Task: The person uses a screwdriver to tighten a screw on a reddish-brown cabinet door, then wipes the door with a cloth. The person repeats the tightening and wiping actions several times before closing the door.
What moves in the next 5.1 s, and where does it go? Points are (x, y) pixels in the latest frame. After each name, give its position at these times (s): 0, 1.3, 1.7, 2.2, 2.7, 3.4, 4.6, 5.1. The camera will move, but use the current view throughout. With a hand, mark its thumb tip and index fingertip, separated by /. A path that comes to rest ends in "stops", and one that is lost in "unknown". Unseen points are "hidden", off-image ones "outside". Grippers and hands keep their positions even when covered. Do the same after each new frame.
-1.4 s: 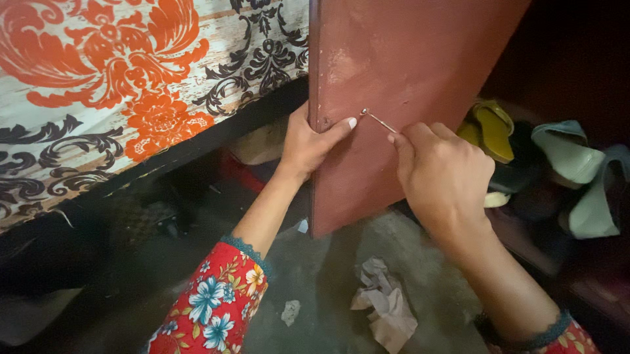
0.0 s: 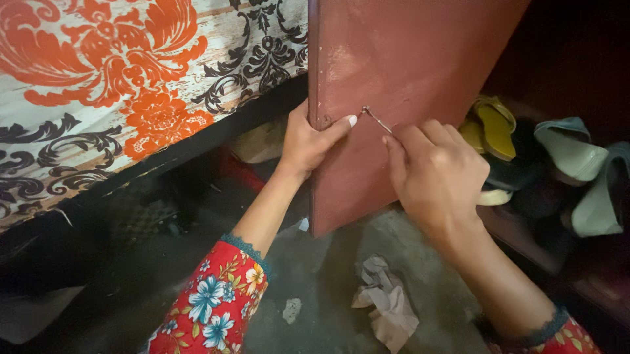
small screwdriver: (389, 130) (384, 124) (397, 135) (395, 139) (393, 137) hidden outside outside
reddish-brown and black cabinet door: (397, 77) (398, 76) (399, 75) (399, 76) (401, 76) (592, 135) (621, 138) (614, 139)
left hand: (352, 120)/(343, 100) (352, 120)/(342, 100) (352, 120)/(343, 99) (351, 119)/(342, 100) (355, 122)/(346, 101) (513, 174)/(492, 167) (572, 206)/(550, 161) (516, 206)/(542, 178)
right hand: (388, 139)/(399, 142) (387, 135)/(405, 131) (389, 143)/(405, 133) (392, 149)/(403, 136) (397, 146)/(409, 149) (524, 234)/(552, 206) (541, 248)/(574, 197) (532, 250)/(571, 195)

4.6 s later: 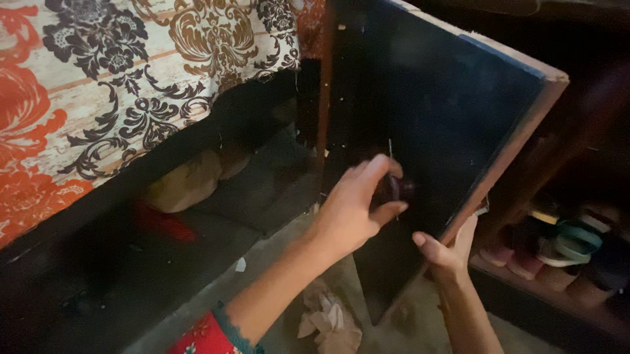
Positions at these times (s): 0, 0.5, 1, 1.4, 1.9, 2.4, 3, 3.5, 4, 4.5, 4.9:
small screwdriver: (480, 210) (474, 207) (458, 210) (450, 215) (286, 175) (268, 155) (245, 128) (246, 128) (256, 133) (260, 134) (253, 131)
reddish-brown and black cabinet door: (433, 143) (430, 143) (422, 145) (419, 145) (271, 109) stops
left hand: (413, 198)/(396, 166) (385, 205)/(395, 180) (382, 175)/(388, 194) (375, 189)/(367, 174) (222, 179)/(194, 163) (245, 150)/(246, 145) (246, 132)/(258, 132) (246, 129)/(258, 131) (254, 125)/(263, 129) (253, 127)/(263, 126) (254, 125)/(267, 125)
right hand: (416, 234)/(434, 189) (412, 238)/(431, 187) (400, 238)/(413, 189) (389, 233)/(417, 186) (291, 183)/(279, 157) (271, 163)/(261, 143) (257, 160)/(253, 130) (250, 156)/(253, 131) (263, 150)/(266, 145) (257, 143)/(266, 144) (258, 150)/(262, 136)

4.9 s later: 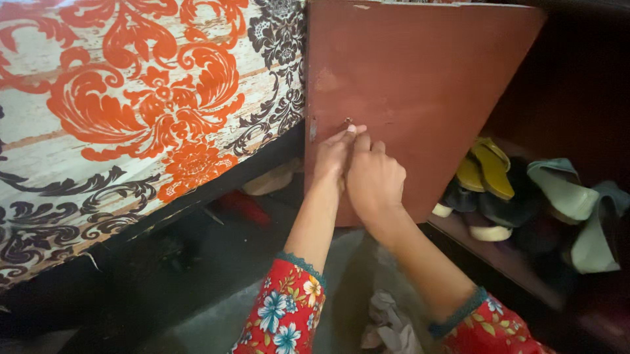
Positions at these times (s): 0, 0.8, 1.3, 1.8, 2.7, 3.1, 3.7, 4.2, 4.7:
small screwdriver: (353, 136) (356, 132) (359, 131) (340, 284) (331, 321) (313, 281) (366, 289) (364, 234) (294, 128)
pale pink cloth: (390, 325) (390, 325) (390, 325) (390, 325) (392, 295) (406, 257) (395, 243) (406, 223) (419, 46)
left hand: (352, 129)/(364, 130) (353, 129)/(369, 130) (356, 126)/(365, 128) (348, 289)/(345, 289) (376, 284)/(373, 301) (347, 243)/(342, 252) (399, 245)/(391, 236) (388, 234)/(386, 235) (304, 115)/(294, 111)
right hand: (360, 155)/(365, 143) (361, 150)/(369, 138) (362, 130)/(364, 147) (385, 331)/(372, 299) (428, 248)/(426, 233) (419, 250)/(417, 244) (401, 259)/(406, 233) (386, 264)/(410, 217) (403, 49)/(431, 35)

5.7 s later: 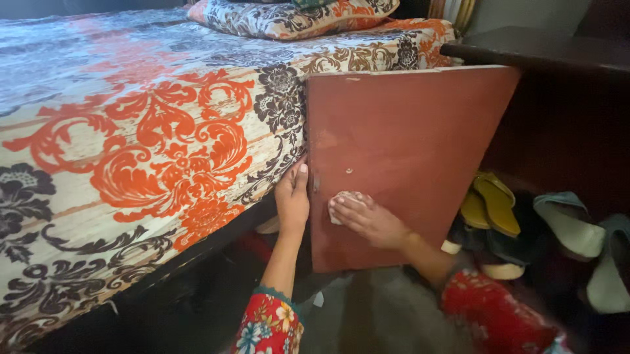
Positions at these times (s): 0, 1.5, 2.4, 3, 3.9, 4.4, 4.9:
small screwdriver: hidden hidden hidden hidden hidden (364, 277) (437, 279)
reddish-brown and black cabinet door: (399, 169) (388, 172) (371, 171) (379, 167) (382, 171) (431, 214) (602, 252)
pale pink cloth: (345, 206) (438, 143) (466, 147) (367, 214) (349, 109) (448, 115) outside
left hand: (303, 166)/(307, 155) (319, 179)/(302, 157) (307, 186)/(287, 163) (310, 183)/(290, 160) (320, 200)/(301, 182) (395, 271)/(363, 260) outside/(577, 345)
right hand: (354, 226)/(328, 206) (441, 170)/(429, 149) (462, 151)/(487, 130) (361, 223)/(358, 211) (347, 148)/(348, 109) (473, 136)/(459, 110) outside

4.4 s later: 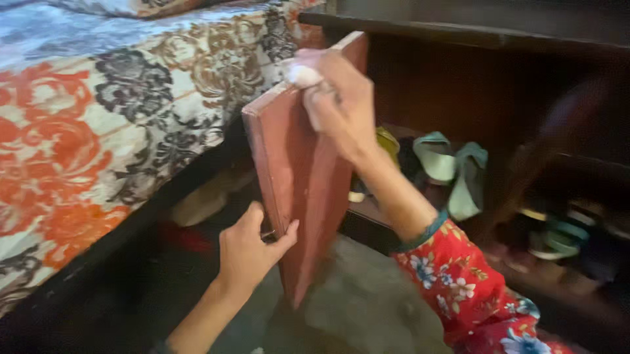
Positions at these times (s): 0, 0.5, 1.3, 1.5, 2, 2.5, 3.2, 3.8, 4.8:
small screwdriver: (268, 235) (322, 221) (437, 190) (477, 156) (601, 51) (593, 53) (594, 75) (613, 93) (474, 136)
reddish-brown and black cabinet door: (310, 167) (424, 170) (446, 156) (446, 156) (454, 145) (439, 149) (434, 151) (433, 147) (430, 143)
pale pink cloth: (305, 76) (466, 78) (448, 157) (466, 164) (527, 136) (356, 124) (345, 136) (326, 100) (399, 163)
left hand: (295, 223)/(265, 221) (411, 255)/(416, 241) (418, 156)/(433, 137) (433, 143)/(444, 130) (544, 151)/(550, 121) (359, 123)/(333, 123) (351, 136)/(335, 121) (340, 98)/(319, 83) (393, 173)/(408, 156)
right hand: (322, 92)/(307, 71) (483, 76)/(456, 81) (450, 221)/(445, 175) (509, 181)/(498, 145) (598, 74)/(570, 72) (574, 68)/(560, 76) (583, 72)/(588, 84) (581, 91)/(581, 83) (489, 120)/(483, 115)

